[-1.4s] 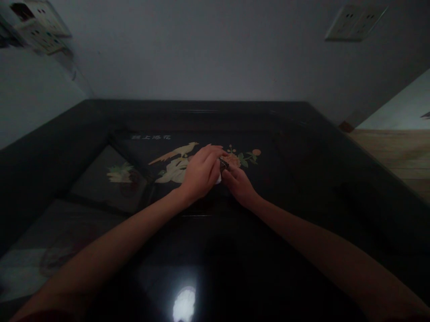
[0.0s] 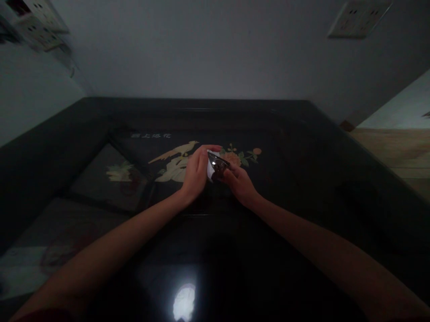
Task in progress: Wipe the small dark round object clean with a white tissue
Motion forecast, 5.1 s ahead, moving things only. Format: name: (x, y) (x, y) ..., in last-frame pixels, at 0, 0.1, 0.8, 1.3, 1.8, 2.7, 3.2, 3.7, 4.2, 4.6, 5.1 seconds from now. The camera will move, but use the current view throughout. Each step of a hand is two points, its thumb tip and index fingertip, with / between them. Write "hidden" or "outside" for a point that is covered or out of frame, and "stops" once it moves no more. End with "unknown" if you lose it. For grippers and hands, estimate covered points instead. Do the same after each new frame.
small dark round glass cup: (218, 165) (222, 164) (219, 166) (216, 166) (222, 166) (224, 160) (225, 158) (227, 158) (224, 162) stops
white tissue: (210, 169) (217, 175) (210, 168) (205, 164) (217, 177) (210, 160) (205, 159) (205, 161) (204, 157) (202, 154) (203, 152)
left hand: (206, 149)/(219, 151) (214, 158)/(225, 156) (206, 150)/(219, 152) (206, 148)/(220, 152) (216, 163)/(228, 159) (218, 156)/(219, 141) (205, 151)/(211, 145) (203, 154)/(209, 143) (203, 147)/(206, 144) (201, 142)/(196, 145) (196, 134)/(207, 140)
right hand: (222, 170)/(215, 164) (221, 171)/(215, 164) (223, 171)/(215, 166) (220, 171)/(215, 162) (217, 173)/(215, 164) (230, 159)/(226, 155) (234, 157)/(232, 156) (234, 157)/(232, 155) (235, 161)/(230, 156) (226, 167)/(226, 153) (224, 167)/(225, 152)

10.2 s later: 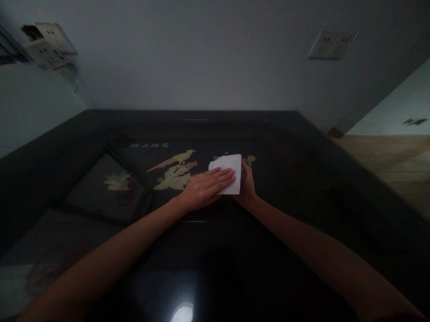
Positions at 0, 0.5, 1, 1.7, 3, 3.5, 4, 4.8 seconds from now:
small dark round glass cup: (239, 175) (239, 176) (235, 177) (234, 180) hidden hidden hidden (230, 176)
white tissue: (227, 173) (227, 167) (226, 164) (229, 166) (230, 171) (228, 175) (229, 174) (225, 162)
left hand: (224, 195)/(237, 180) (221, 186)/(234, 175) (221, 181)/(233, 169) (226, 185)/(233, 165) (236, 199)/(243, 173) (225, 199)/(239, 186) (228, 194)/(243, 182) (217, 179)/(228, 165)

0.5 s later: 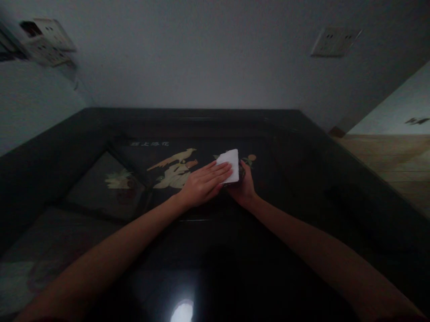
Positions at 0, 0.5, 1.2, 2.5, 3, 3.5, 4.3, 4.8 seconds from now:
small dark round glass cup: (240, 174) (235, 175) (234, 178) hidden hidden hidden (230, 174) hidden
left hand: (221, 185)/(235, 174) (221, 180)/(233, 168) (226, 184)/(233, 164) (236, 197)/(243, 171) (225, 198)/(240, 185) (228, 192)/(243, 181) (217, 178)/(229, 164) (223, 195)/(236, 182)

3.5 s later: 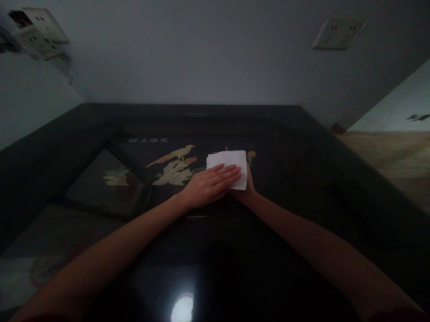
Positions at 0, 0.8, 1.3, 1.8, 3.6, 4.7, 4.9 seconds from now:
white tissue: (228, 169) (225, 157) (228, 169) (229, 169) (229, 163) (225, 164) (230, 159)
left hand: (227, 189)/(243, 177) (216, 175)/(228, 160) (222, 191)/(236, 179) (224, 190)/(239, 176) (233, 186)/(242, 164) (235, 189)/(239, 160) (231, 185)/(232, 155)

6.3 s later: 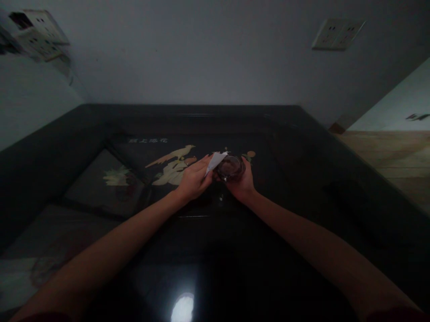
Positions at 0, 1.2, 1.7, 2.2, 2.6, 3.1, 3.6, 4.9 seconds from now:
small dark round glass cup: (230, 168) (232, 168) (237, 171) (243, 175) (262, 163) (259, 163) (258, 164) (254, 165)
white tissue: (216, 162) (221, 159) (225, 166) (217, 156) (237, 188) (240, 191) (241, 190) (249, 198)
left hand: (212, 173)/(223, 163) (219, 173)/(227, 162) (230, 189)/(243, 171) (210, 154)/(217, 160) (229, 172)/(233, 176) (231, 183)/(235, 182) (229, 188)/(232, 167) (236, 196)/(242, 177)

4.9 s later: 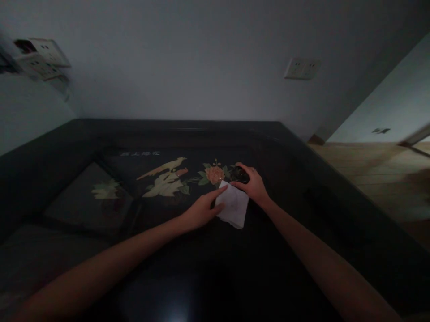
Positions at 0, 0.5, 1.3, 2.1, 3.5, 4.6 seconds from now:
white tissue: (232, 205) (232, 208) (246, 209) (250, 209) stops
left hand: (222, 205)/(228, 186) (219, 219)/(239, 210) (254, 219)/(261, 212) (255, 229)/(266, 208) (228, 218)/(227, 224) (215, 215)/(210, 236)
right hand: (230, 183)/(237, 164) (234, 177)/(237, 164) (267, 162)/(255, 165) (266, 161)/(254, 165) (237, 203)/(236, 217) (208, 217)/(214, 240)

